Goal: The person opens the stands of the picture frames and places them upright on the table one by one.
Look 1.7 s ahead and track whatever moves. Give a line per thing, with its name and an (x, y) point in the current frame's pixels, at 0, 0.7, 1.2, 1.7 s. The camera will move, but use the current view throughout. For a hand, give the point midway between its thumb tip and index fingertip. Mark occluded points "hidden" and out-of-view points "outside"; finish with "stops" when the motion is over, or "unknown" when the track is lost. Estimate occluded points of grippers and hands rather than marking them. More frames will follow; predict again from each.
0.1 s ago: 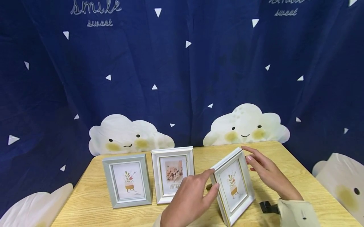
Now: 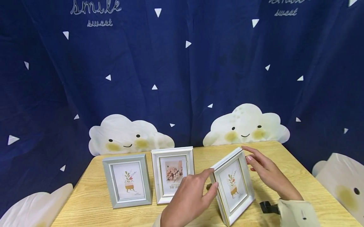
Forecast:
white picture frame with potted flower print: (233, 187) (231, 183) (229, 181) (227, 178)
left hand: (217, 176) (213, 169) (213, 167) (212, 164)

